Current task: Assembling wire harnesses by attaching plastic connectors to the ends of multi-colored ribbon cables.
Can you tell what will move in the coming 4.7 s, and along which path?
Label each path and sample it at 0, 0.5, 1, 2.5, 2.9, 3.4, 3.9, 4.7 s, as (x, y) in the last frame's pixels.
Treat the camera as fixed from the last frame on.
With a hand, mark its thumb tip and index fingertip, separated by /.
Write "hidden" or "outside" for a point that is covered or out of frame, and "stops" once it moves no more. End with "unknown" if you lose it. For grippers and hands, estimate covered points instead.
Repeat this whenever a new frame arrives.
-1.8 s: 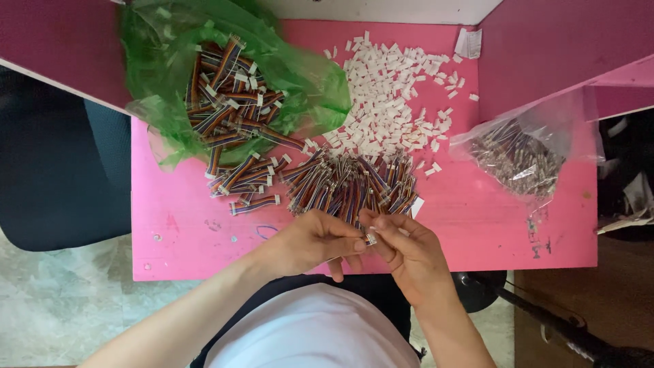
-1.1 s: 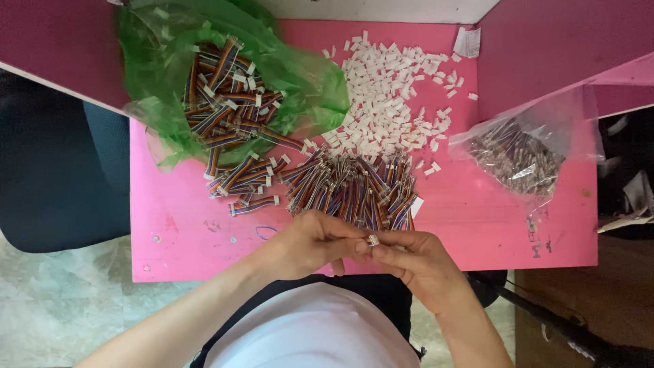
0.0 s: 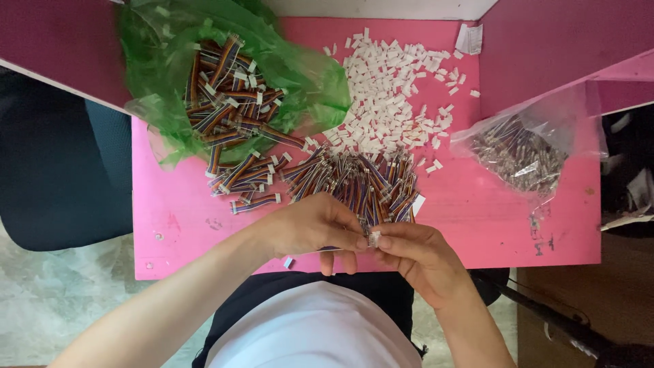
multi-colored ribbon cable: (325, 249) (338, 243) (345, 233) hidden hidden hidden hidden hidden
multi-colored ribbon cable: hidden hidden hidden (379, 182) (378, 183) (369, 234) (366, 230) (371, 242)
small white plastic connector: hidden hidden hidden hidden hidden hidden (399, 218) (397, 241)
left hand: (363, 244)/(361, 256) (359, 244)/(354, 252) (352, 241)/(349, 245) (319, 202)/(319, 187) (373, 202)/(383, 198) (386, 219)/(396, 223) (378, 216)/(387, 225) (387, 245)/(394, 252)
right hand: (388, 241)/(377, 231) (381, 244)/(375, 233) (370, 237)/(367, 227) (389, 196)/(393, 193) (378, 214)/(372, 212) (405, 200)/(386, 201) (410, 221)/(398, 189) (403, 245)/(390, 228)

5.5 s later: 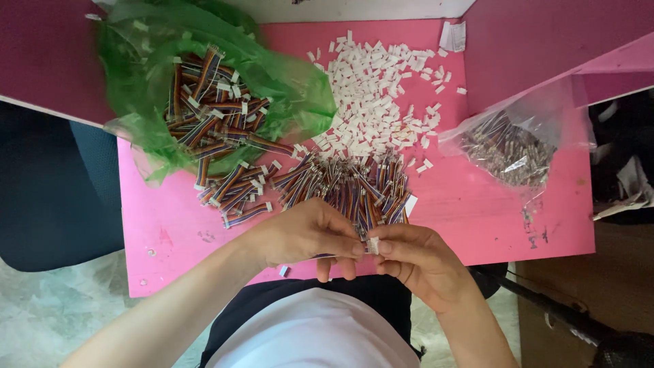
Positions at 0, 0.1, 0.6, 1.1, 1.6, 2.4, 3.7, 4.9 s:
multi-colored ribbon cable: (325, 256) (325, 254) (336, 249) (344, 243) (340, 229) (353, 228) (319, 163) (287, 193)
small white plastic connector: (374, 245) (375, 243) (368, 244) (365, 241) (364, 226) (367, 227) (323, 151) (292, 174)
left hand: (357, 250)/(357, 262) (357, 249)/(356, 260) (357, 251)/(354, 259) (351, 251)/(349, 250) (350, 237)/(345, 247) (349, 234)/(348, 236) (311, 183)/(312, 162) (396, 182)/(401, 165)
right hand: (391, 245)/(375, 234) (389, 244)/(374, 233) (382, 246)/(372, 235) (376, 242)/(368, 234) (371, 235)/(365, 225) (368, 233)/(362, 225) (377, 88)/(381, 85) (410, 177)/(405, 199)

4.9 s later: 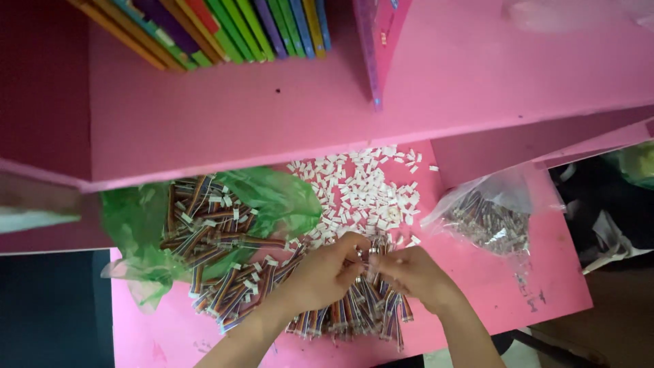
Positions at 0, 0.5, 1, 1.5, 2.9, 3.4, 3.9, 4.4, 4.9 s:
multi-colored ribbon cable: (370, 262) (350, 281) (346, 348) (329, 331) (292, 354) (283, 355) (282, 354) (306, 338) (313, 321)
small white plastic connector: hidden hidden hidden hidden (342, 321) (341, 327) (339, 322) (339, 323) (331, 312)
handful of white plastic connectors: (400, 262) (393, 311) (397, 311) (383, 329) (380, 337) (380, 343) (379, 340) (380, 341) (366, 314)
left hand: (359, 270)/(363, 252) (359, 308)/(370, 301) (362, 322)/(367, 331) (342, 316)/(352, 321) (324, 341)/(330, 352) (323, 343)/(327, 357) (321, 340)/(327, 350) (326, 345)/(323, 352) (328, 332)/(323, 341)
right hand: (374, 260)/(374, 279) (366, 311)/(361, 318) (371, 308)/(360, 302) (373, 289)/(348, 293) (354, 321)/(345, 313) (353, 327)/(343, 317) (351, 322)/(341, 313) (350, 325)/(342, 315) (338, 319)/(335, 307)

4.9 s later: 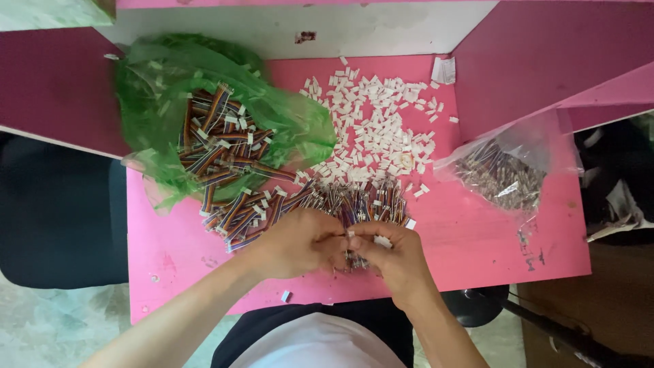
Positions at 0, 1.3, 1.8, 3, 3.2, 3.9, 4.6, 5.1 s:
multi-colored ribbon cable: (332, 240) (327, 241) (331, 234) (320, 252) (239, 216) hidden hidden hidden
multi-colored ribbon cable: hidden hidden hidden hidden hidden (349, 249) (354, 220) (354, 269)
small white plastic connector: (350, 234) (344, 240) (343, 236) (341, 251) hidden hidden hidden hidden
handful of white plastic connectors: (383, 242) (375, 246) (369, 245) (368, 249) (402, 254) (368, 261) (384, 264) (401, 267)
left hand: (349, 245)/(342, 256) (329, 249)/(327, 260) (333, 234)/(328, 237) (321, 256)/(325, 257) (272, 218)/(276, 206) (340, 256)/(336, 256) (359, 243)/(368, 247) (363, 252)/(376, 256)
right hand: (356, 244)/(353, 234) (347, 248)/(344, 239) (348, 244)/(345, 236) (349, 252)/(345, 247) (388, 228)/(378, 243) (347, 257)/(359, 258) (367, 250)/(360, 246) (384, 235)/(367, 238)

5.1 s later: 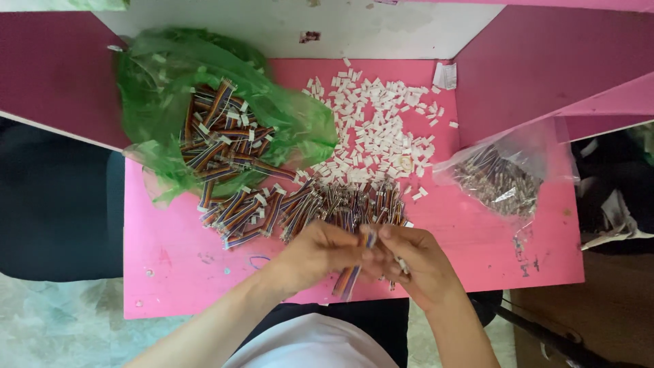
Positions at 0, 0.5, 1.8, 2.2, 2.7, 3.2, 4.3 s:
multi-colored ribbon cable: (354, 266) (343, 256) (342, 266) (319, 269) (331, 260) (343, 244) (335, 246)
handful of white plastic connectors: (401, 265) (391, 256) (397, 274) (400, 274) (401, 275) (395, 249) (385, 269)
left hand: (364, 249)/(376, 254) (358, 239)/(368, 247) (359, 268)/(364, 276) (351, 259)/(351, 272) (353, 257)/(350, 267) (348, 253)/(346, 260) (340, 246)/(338, 253)
right hand: (384, 233)/(367, 236) (388, 220)/(361, 223) (378, 257)/(363, 242) (380, 255)/(366, 246) (377, 255)/(365, 244) (367, 246)/(363, 239) (362, 240)/(356, 245)

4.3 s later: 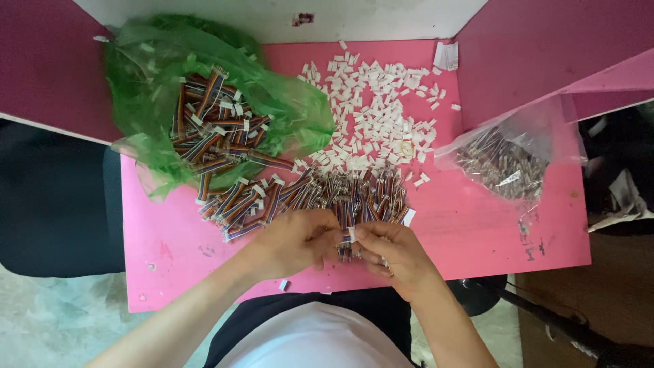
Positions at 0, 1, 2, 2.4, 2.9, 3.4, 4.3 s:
multi-colored ribbon cable: hidden hidden (390, 210) (375, 206) (353, 218) (350, 249) (342, 248)
multi-colored ribbon cable: hidden hidden (382, 253) (348, 272) stops
handful of white plastic connectors: (384, 261) hidden hidden (401, 261) hidden hidden (393, 255)
left hand: (337, 239)/(335, 245) (332, 237)/(326, 238) (359, 247)/(369, 235) (368, 213)/(380, 211) (357, 206)/(371, 207) (365, 238)/(374, 245) (354, 244)/(359, 256)
right hand: (361, 231)/(355, 237) (347, 235)/(341, 242) (390, 226)/(394, 232) (384, 221)/(376, 236) (357, 252)/(351, 254) (379, 216)/(371, 225) (378, 236)/(364, 218)

